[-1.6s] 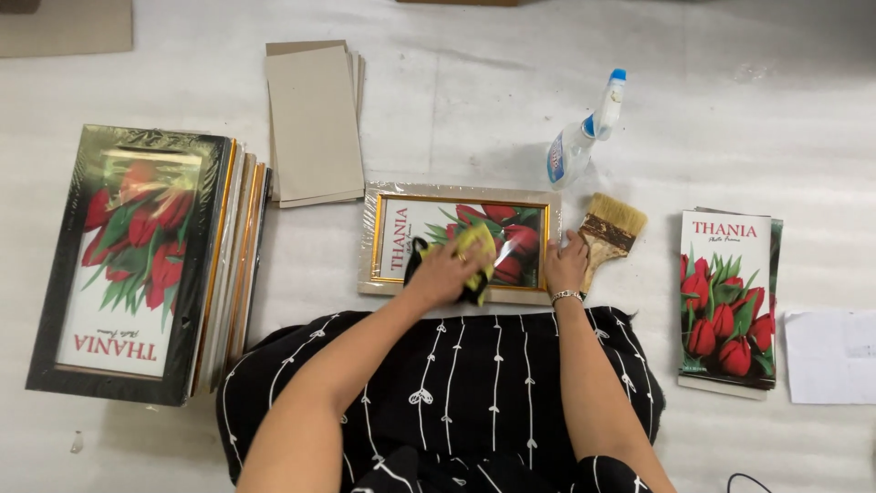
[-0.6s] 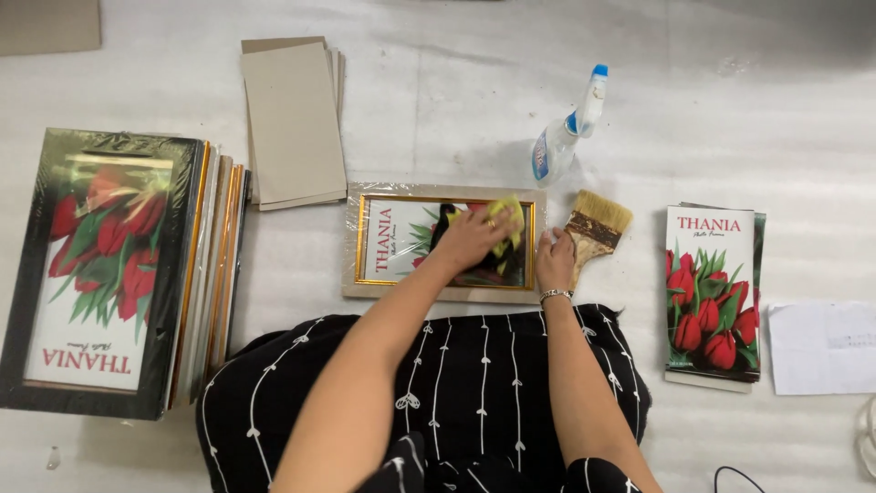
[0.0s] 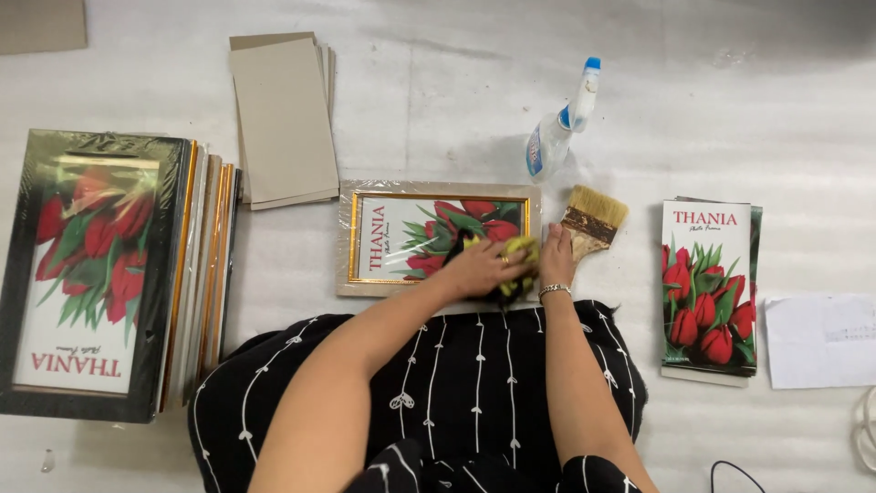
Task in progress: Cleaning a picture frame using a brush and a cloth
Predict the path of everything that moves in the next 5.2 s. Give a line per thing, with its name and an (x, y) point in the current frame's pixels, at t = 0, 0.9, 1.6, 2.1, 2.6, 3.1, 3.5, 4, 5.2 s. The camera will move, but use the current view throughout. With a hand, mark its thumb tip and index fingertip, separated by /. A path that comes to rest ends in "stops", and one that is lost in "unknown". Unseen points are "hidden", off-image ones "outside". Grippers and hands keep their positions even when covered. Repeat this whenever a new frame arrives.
yellow and black cloth: (504, 264) (424, 210) (511, 246) (358, 249) (489, 266) (343, 247) (338, 252) (344, 250) (393, 269)
beige picture frame with gold trim: (439, 240) (441, 242) (441, 240) (442, 241) (430, 224) (432, 213) (430, 220) (428, 219) (447, 233)
left hand: (514, 269)/(527, 261) (431, 218)/(443, 196) (518, 256)/(535, 237) (374, 255)/(372, 222) (498, 278)/(512, 270) (348, 262)/(344, 226) (344, 265)/(336, 231) (357, 264)/(346, 230) (387, 275)/(415, 256)
right hand: (557, 222)/(549, 226) (554, 224)/(549, 227) (554, 222)/(551, 229) (539, 230)/(542, 230) (516, 238)/(527, 228) (513, 234)/(534, 220) (518, 243)/(533, 231) (509, 253)/(529, 236) (507, 247)/(544, 228)

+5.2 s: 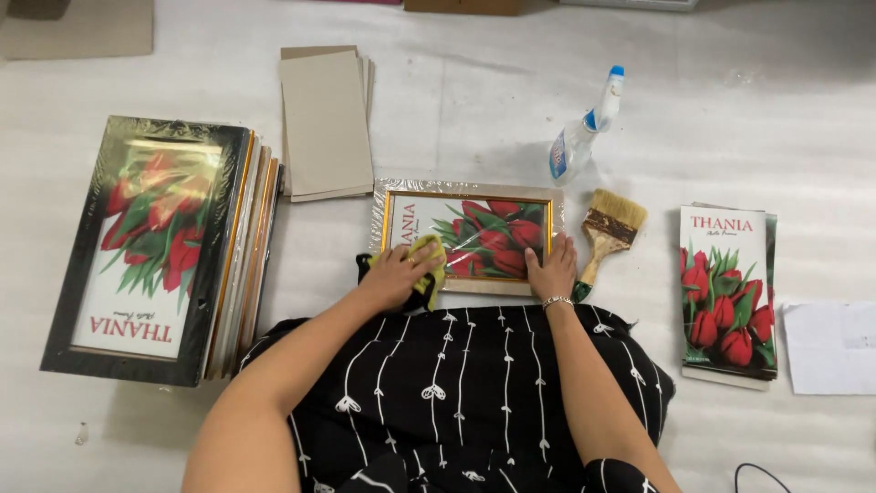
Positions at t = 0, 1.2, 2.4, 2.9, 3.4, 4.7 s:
yellow and black cloth: (418, 267) (496, 259) (525, 212) (527, 257) (417, 213) (387, 239)
left hand: (412, 272)/(439, 256) (499, 270)/(513, 260) (531, 216)/(547, 193) (545, 264)/(554, 252) (426, 217)/(435, 204) (400, 240)/(400, 210)
right hand: (525, 250)/(561, 235) (555, 248)/(554, 241) (565, 250)/(557, 239) stops

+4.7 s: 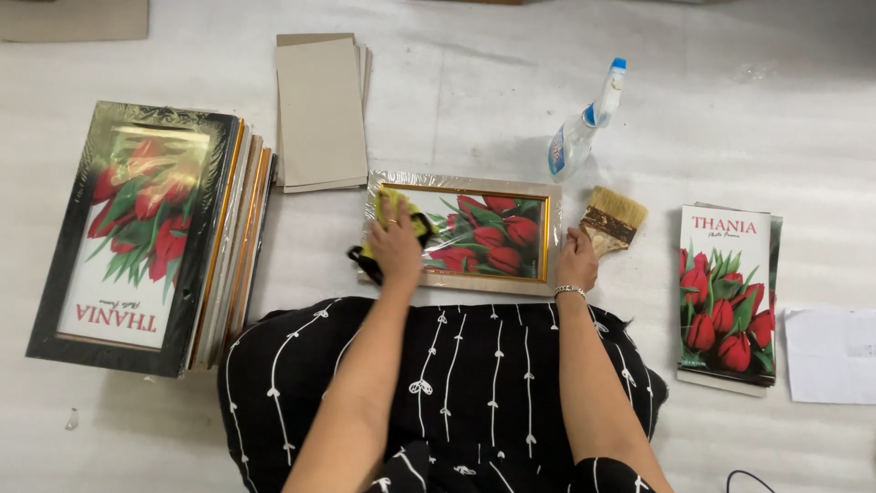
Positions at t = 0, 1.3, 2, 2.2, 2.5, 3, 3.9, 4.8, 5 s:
yellow and black cloth: (390, 226) (467, 253) (394, 261) (381, 260) (503, 258) (434, 233) (491, 213) (534, 216) (522, 284)
left hand: (403, 227)/(404, 196) (465, 270)/(492, 251) (390, 269)/(425, 265) (371, 266)/(410, 260) (506, 270)/(532, 260) (426, 242)/(454, 229) (498, 219)/(510, 208) (536, 233)/(557, 209) (530, 292)/(547, 285)

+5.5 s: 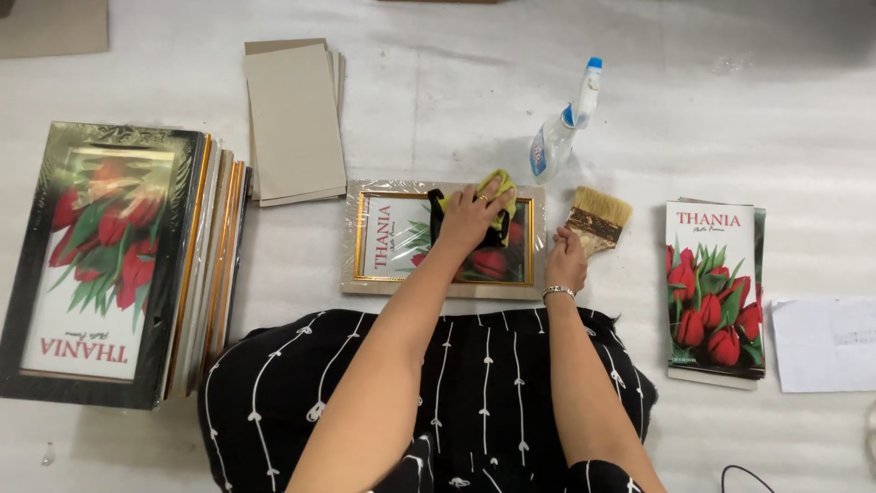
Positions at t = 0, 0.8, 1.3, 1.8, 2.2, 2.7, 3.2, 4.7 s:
yellow and black cloth: (483, 203) (457, 209) (428, 223) (407, 282) (398, 202) (380, 242) (375, 277) (376, 235)
left hand: (492, 212)/(512, 193) (456, 222)/(477, 202) (427, 227)/(451, 220) (399, 285)/(432, 274) (400, 208)/(418, 183) (375, 246)/(401, 230) (366, 284)/(396, 263) (384, 243)/(387, 211)

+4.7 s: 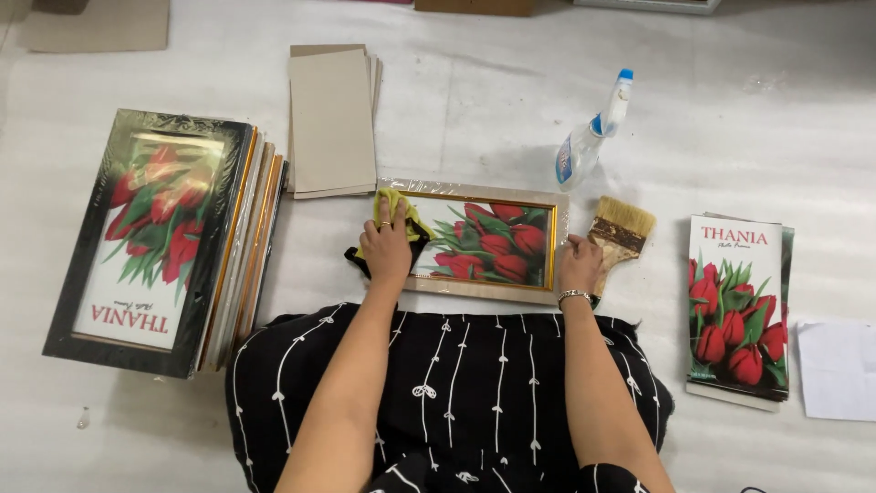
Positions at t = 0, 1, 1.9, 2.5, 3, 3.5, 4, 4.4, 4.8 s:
yellow and black cloth: (391, 226) (384, 246) (506, 257) (453, 222) (504, 222) (440, 218) (493, 235) (398, 237) (525, 262)
left hand: (399, 234)/(403, 203) (382, 260)/(405, 231) (515, 265)/(531, 252) (465, 226)/(472, 199) (506, 227)/(522, 212) (452, 218)/(453, 189) (496, 250)/(511, 233) (408, 244)/(419, 217) (537, 282)/(547, 248)

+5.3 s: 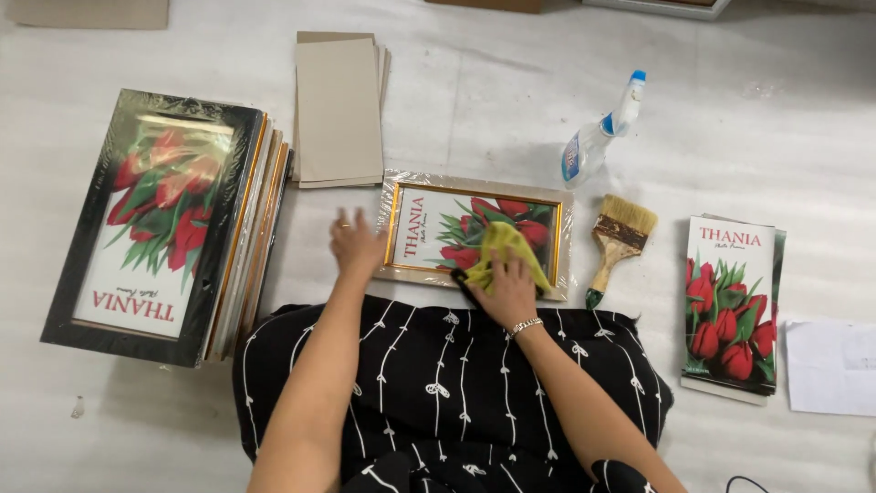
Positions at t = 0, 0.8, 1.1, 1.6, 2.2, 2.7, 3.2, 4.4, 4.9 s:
yellow and black cloth: (506, 257) (416, 210) (453, 209) (427, 238) (543, 236) (640, 241) (648, 277) stops
left hand: (394, 234)/(365, 211) (375, 216)/(342, 214) (372, 213)/(342, 213) (375, 213)/(343, 212) (377, 216)/(343, 211) (378, 217)/(343, 212) (378, 216)/(345, 207) (376, 211)/(385, 228) (359, 214)/(370, 215)
right hand: (473, 286)/(497, 249) (399, 231)/(412, 198) (447, 229)/(451, 203) (418, 266)/(421, 242) (529, 257)/(540, 227) (630, 259)/(639, 239) (556, 251)/(578, 233) (581, 242)/(581, 249) (600, 245)/(599, 246)

